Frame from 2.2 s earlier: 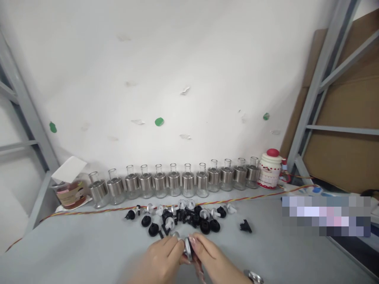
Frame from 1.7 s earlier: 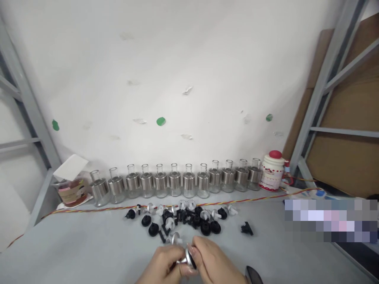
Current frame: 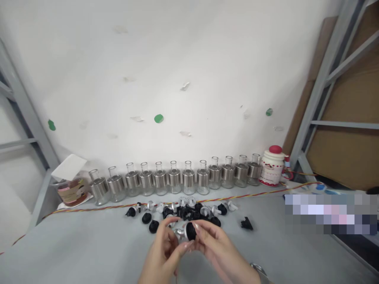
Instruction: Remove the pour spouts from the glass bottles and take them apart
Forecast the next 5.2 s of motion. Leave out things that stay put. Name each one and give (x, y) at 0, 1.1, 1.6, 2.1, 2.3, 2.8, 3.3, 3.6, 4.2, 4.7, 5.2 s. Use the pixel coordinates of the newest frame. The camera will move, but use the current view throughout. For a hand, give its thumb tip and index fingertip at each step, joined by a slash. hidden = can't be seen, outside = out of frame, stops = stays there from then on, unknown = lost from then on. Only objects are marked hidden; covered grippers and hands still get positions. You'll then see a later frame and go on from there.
metal pour spout with black base: (188, 231) (189, 247) (188, 249) (186, 240) (187, 239) (188, 249) (186, 243) (184, 237) (185, 241) (185, 243) (172, 224)
left hand: (186, 238)/(177, 224) (192, 252)/(193, 248) (187, 246)/(192, 245) unknown
right hand: (197, 225)/(190, 225) (192, 234)/(190, 244) (191, 240)/(189, 247) (193, 235)/(189, 240) (201, 228)/(195, 233) (192, 237)/(190, 242) (195, 235)/(188, 227) (192, 240)/(186, 230) (191, 241)/(186, 237) (188, 248)/(186, 242) (198, 226)/(192, 209)

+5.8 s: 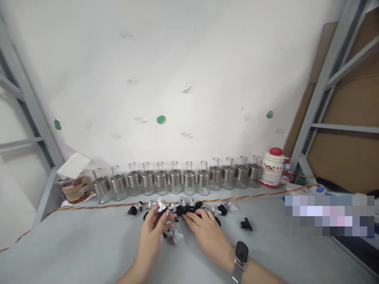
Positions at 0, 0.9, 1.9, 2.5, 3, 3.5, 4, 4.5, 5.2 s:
metal pour spout with black base: (162, 210) (171, 217) (186, 236) (189, 243) (189, 246) (189, 248) (189, 251) (189, 249) (181, 230)
left hand: (169, 211)/(162, 205) (177, 223)/(172, 209) (184, 231)/(184, 244) (188, 237)/(192, 238) (189, 237)/(192, 239) (191, 236)/(193, 237) (191, 236)/(191, 246) (190, 237)/(192, 240) (185, 226)/(173, 227)
right hand: (193, 227)/(182, 215) (189, 233)/(180, 224) (191, 227)/(190, 239) (192, 229)/(185, 228) (192, 230)/(183, 224) (192, 233)/(183, 225) (192, 234)/(183, 224) (192, 237)/(183, 219) (205, 217)/(199, 212)

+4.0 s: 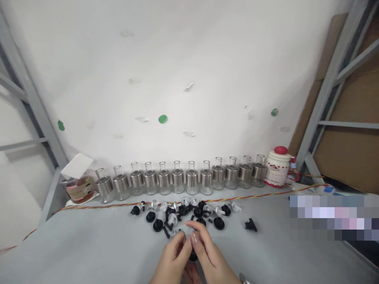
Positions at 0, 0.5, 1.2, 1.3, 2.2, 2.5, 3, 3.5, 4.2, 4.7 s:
metal pour spout with black base: (192, 252) (193, 250) (184, 230) (184, 230) (185, 232) (188, 236) (191, 244) (181, 237) (181, 242) (183, 233)
left hand: (194, 237)/(195, 246) (194, 238)/(195, 241) (188, 227)/(176, 227) (189, 230)/(177, 223) (192, 234)/(192, 226) (195, 240)/(194, 226) (200, 248)/(201, 242) (190, 232)/(189, 228) (187, 227)/(186, 235) (193, 236)/(190, 227)
right hand: (195, 235)/(186, 224) (195, 238)/(187, 219) (208, 217)/(202, 212) (212, 216)/(208, 216) (212, 215)/(202, 214) (200, 223)/(198, 225) (198, 233)/(192, 231) (204, 221)/(196, 214) (200, 232)/(194, 228) (200, 232)/(198, 232)

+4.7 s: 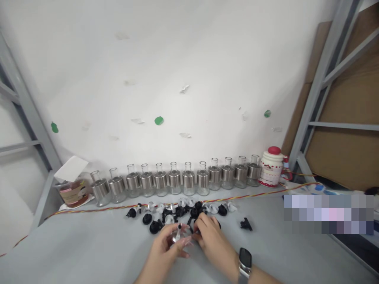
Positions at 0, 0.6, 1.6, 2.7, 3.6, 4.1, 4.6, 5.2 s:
metal pour spout with black base: (179, 234) (172, 232) (178, 232) (187, 249) (184, 245) (174, 236) (177, 232) (175, 237)
small black spout flap: (192, 230) (195, 224) (197, 226) hidden hidden (196, 221) (198, 225) (195, 230)
left hand: (188, 237)/(187, 229) (181, 227)/(180, 225) (185, 233)/(186, 226) unknown
right hand: (197, 233)/(194, 234) (198, 213)/(199, 222) (198, 220)/(199, 226) (189, 235)/(188, 250) (189, 241)/(188, 248) (199, 217)/(197, 211) (201, 213)/(200, 223) (198, 216)/(200, 234)

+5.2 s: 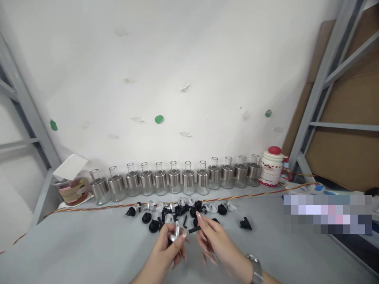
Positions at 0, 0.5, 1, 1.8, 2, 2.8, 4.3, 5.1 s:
metal pour spout with black base: (175, 236) (181, 244) (182, 251) (180, 248) (178, 248) (181, 253) stops
small black spout flap: (194, 230) (194, 240) (190, 245) (187, 242) (186, 242) (190, 245) stops
left hand: (185, 231)/(184, 234) (189, 237)/(189, 248) (193, 250)/(192, 255) (188, 247)/(191, 251) (188, 245)/(190, 248) (191, 254)/(190, 253) (191, 255)/(190, 252) (191, 255)/(186, 255)
right hand: (198, 215)/(199, 233) (197, 223)/(199, 238) (193, 227)/(195, 243) (193, 239)/(195, 245) (193, 238)/(196, 242) (194, 235)/(198, 250) (193, 234)/(197, 247) (193, 233)/(195, 249)

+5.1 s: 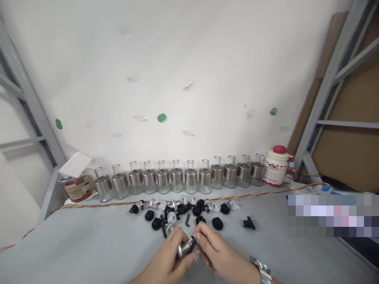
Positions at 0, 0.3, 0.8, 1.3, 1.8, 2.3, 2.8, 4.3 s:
metal pour spout with black base: (184, 250) (183, 248) (182, 253) (182, 256) (182, 257) (182, 258) (182, 252) (153, 204)
small black spout flap: (191, 245) (191, 244) (191, 247) (190, 251) (190, 252) (191, 254) (191, 248) (155, 197)
left hand: (194, 253)/(189, 252) (190, 250)/(189, 252) (192, 254)/(188, 255) (194, 257)/(189, 259) (195, 258)/(187, 259) (195, 260)/(187, 262) (193, 252)/(189, 255) (155, 206)/(155, 202)
right hand: (196, 232)/(198, 247) (196, 232)/(197, 247) (195, 234)/(197, 249) (194, 236)/(195, 251) (193, 239)/(194, 254) (194, 245)/(194, 254) (194, 237)/(195, 248) (213, 202)/(209, 208)

